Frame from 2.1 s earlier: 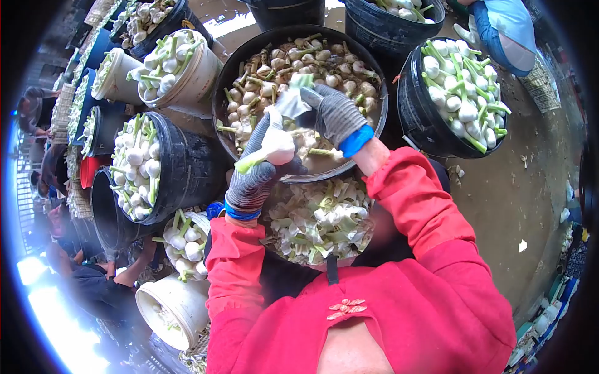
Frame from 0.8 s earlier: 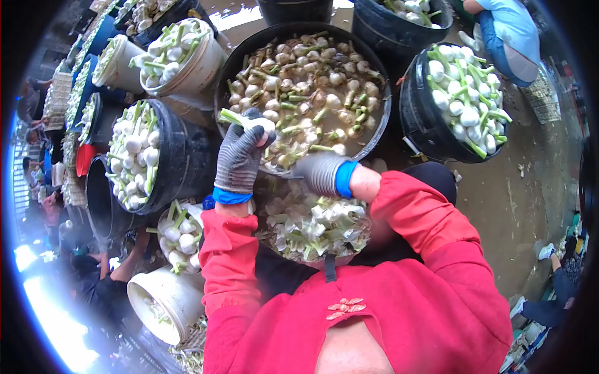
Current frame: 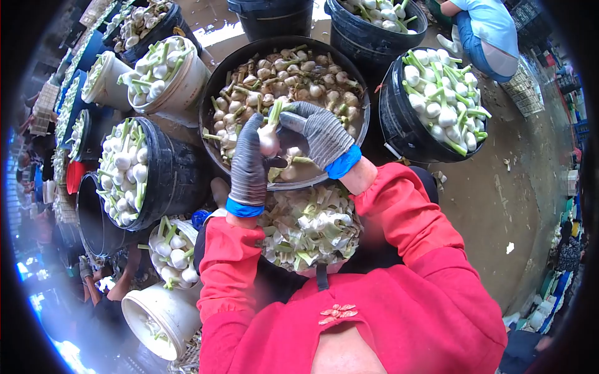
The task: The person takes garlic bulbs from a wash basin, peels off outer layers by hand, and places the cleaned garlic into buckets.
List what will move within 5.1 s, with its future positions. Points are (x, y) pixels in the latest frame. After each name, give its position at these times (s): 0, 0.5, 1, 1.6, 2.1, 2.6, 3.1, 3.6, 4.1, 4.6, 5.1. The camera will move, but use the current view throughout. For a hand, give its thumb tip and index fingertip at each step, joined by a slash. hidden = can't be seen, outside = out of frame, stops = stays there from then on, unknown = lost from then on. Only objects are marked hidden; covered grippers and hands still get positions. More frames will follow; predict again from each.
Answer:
garlic bulb with green stalk: (269, 139) (241, 139) (292, 141) (242, 175) (219, 193) (76, 261) hidden hidden hidden hidden hidden
garlic bulb with green stalk: hidden hidden hidden hidden hidden hidden hidden hidden (261, 134) (269, 132) (273, 122)
left hand: (252, 131)/(264, 119) (229, 136)/(246, 130) (278, 142)/(280, 134) (255, 141)/(252, 130) (181, 158)/(178, 148) (129, 199)/(130, 192) (126, 199)/(127, 198) (172, 157)/(181, 145) (269, 142)/(245, 122) (280, 145)/(256, 118) (264, 133)/(247, 110)
right hand: (283, 117)/(274, 116) (280, 161)/(271, 152) (302, 121)/(300, 129) (296, 163)/(291, 161) (230, 175)/(225, 171) (84, 250)/(73, 256) (156, 157)/(152, 144) (301, 164)/(302, 153) (267, 118)/(264, 116) (276, 121)/(272, 107) (284, 112)/(275, 102)

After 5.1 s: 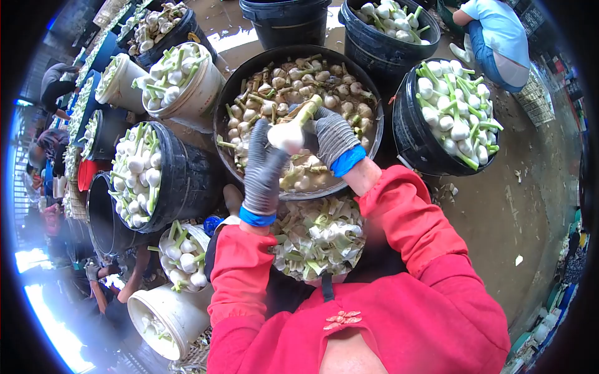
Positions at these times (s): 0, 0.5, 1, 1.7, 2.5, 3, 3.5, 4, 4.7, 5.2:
garlic bulb with green stalk: (287, 136) (277, 144) (281, 140) (251, 148) (287, 159) (232, 147) (310, 170) hidden hidden hidden
piece of garlic peel: hidden hidden hidden (275, 129) (293, 117) (306, 130) hidden hidden hidden hidden
left hand: (278, 147)/(262, 122) (296, 156)/(270, 134) (291, 154)/(254, 133) (264, 149)/(252, 134) (298, 168)/(272, 128) (235, 149)/(235, 137) (291, 155)/(289, 138) (275, 149)/(274, 136) (288, 155)/(276, 137) (297, 160)/(267, 134)
right hand: (298, 125)/(290, 114) (290, 131)/(285, 120) (292, 133)/(295, 127) (277, 149)/(273, 140) (289, 131)/(285, 120) (311, 149)/(300, 136) (306, 158)/(298, 160) (368, 45)/(365, 41) (312, 115)/(312, 109) (291, 129)/(286, 111)

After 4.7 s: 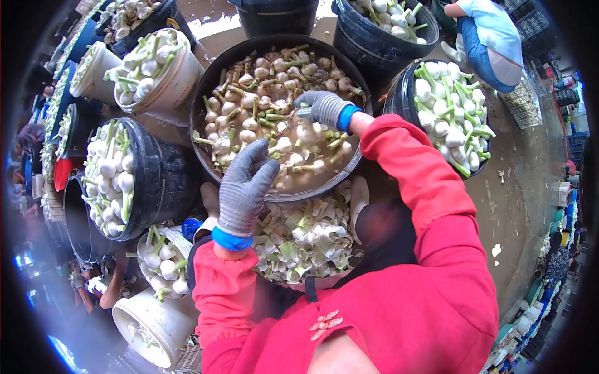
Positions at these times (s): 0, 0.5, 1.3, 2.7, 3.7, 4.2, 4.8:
garlic bulb with green stalk: hidden (269, 155) (279, 152) (263, 182) (204, 165) (293, 188) (165, 213)
left hand: (277, 166)/(261, 142) (286, 170)/(252, 141) (290, 171)/(267, 131) (241, 170)/(253, 145) (214, 167)/(206, 152) (286, 171)/(284, 161) (137, 211)/(148, 195)
right hand: (299, 114)/(299, 107) (281, 136)/(275, 113) (286, 126)/(281, 125) (309, 108)/(305, 100) (332, 142)/(312, 119) (286, 195)/(269, 166) (277, 173)/(269, 152)

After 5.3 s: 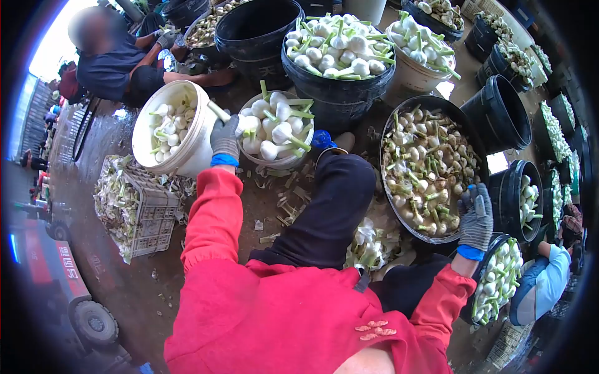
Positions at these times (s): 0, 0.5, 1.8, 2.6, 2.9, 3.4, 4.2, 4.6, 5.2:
garlic bulb with green stalk: (236, 124) (265, 120) hidden hidden hidden hidden hidden hidden hidden
garlic bulb with green stalk: hidden hidden hidden hidden hidden (466, 191) (474, 185) (472, 191) (474, 174)
left hand: (238, 116)/(233, 111) (265, 123)/(256, 110) (399, 148)/(402, 102) (464, 163)/(464, 155) (464, 173)/(463, 159) (463, 206)/(473, 179) (480, 186)/(477, 173) (466, 202)/(491, 176) (473, 164)/(466, 162)
right hand: (481, 197)/(480, 184) (475, 187)/(483, 160) (522, 260)/(526, 233) (433, 194)/(434, 190) (450, 182)/(450, 184) (477, 192)/(480, 185) (485, 193)/(488, 184) (482, 187)/(475, 185) (489, 191)/(486, 184)

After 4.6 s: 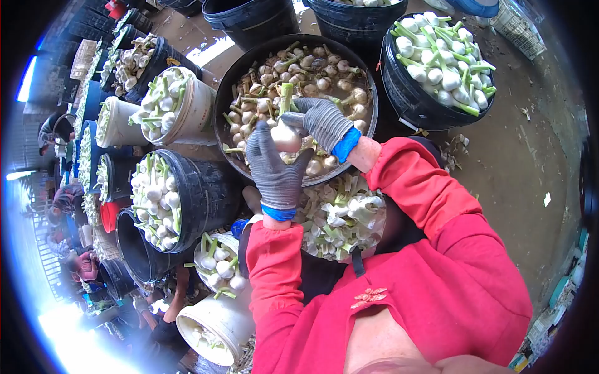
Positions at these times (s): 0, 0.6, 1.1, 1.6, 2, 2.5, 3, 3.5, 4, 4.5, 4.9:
garlic bulb with green stalk: (285, 137) (263, 131) (283, 147) (277, 163) (288, 164) (242, 174) (234, 170) (307, 162) hidden hidden hidden
piece of garlic peel: hidden (288, 101) (301, 101) (342, 212) (342, 212) (342, 212) hidden hidden hidden hidden hidden
left hand: (298, 146)/(256, 123) (246, 138)/(253, 130) (288, 159)/(278, 133) (292, 176)/(264, 138) (290, 168)/(268, 141) (211, 163)/(225, 154) (206, 167)/(219, 157) (249, 149)/(247, 138) (243, 153)/(246, 142) (260, 148)/(259, 140) (283, 160)/(253, 134)
right hand: (283, 116)/(286, 114) (286, 111)/(279, 109) (301, 108)/(298, 104) (301, 154)/(285, 136) (293, 143)/(278, 125) (298, 155)/(278, 144) (320, 208)/(302, 197) (299, 153)/(299, 158) (264, 38)/(265, 38) (315, 107)/(320, 104) (288, 124)/(274, 114)

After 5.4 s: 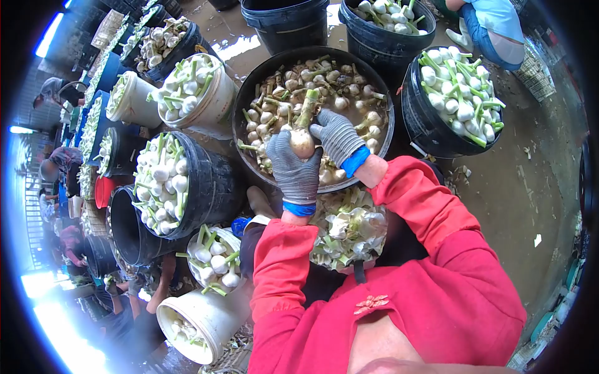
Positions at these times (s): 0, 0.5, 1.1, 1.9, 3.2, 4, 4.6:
garlic bulb with green stalk: (301, 140) (300, 137) (301, 124) (315, 154) (253, 164) (232, 169) (182, 280)
left hand: (320, 149)/(287, 131) (292, 140)/(293, 129) (277, 133)/(284, 129) (318, 171)/(313, 137) (232, 152)/(250, 145) (208, 168)/(219, 153) (173, 275)/(168, 275)
right hand: (310, 128)/(311, 122) (316, 117)/(308, 113) (328, 121)/(320, 108) (327, 111)/(327, 101) (323, 201)/(308, 188) (353, 245)/(344, 239) (342, 238)/(330, 232)

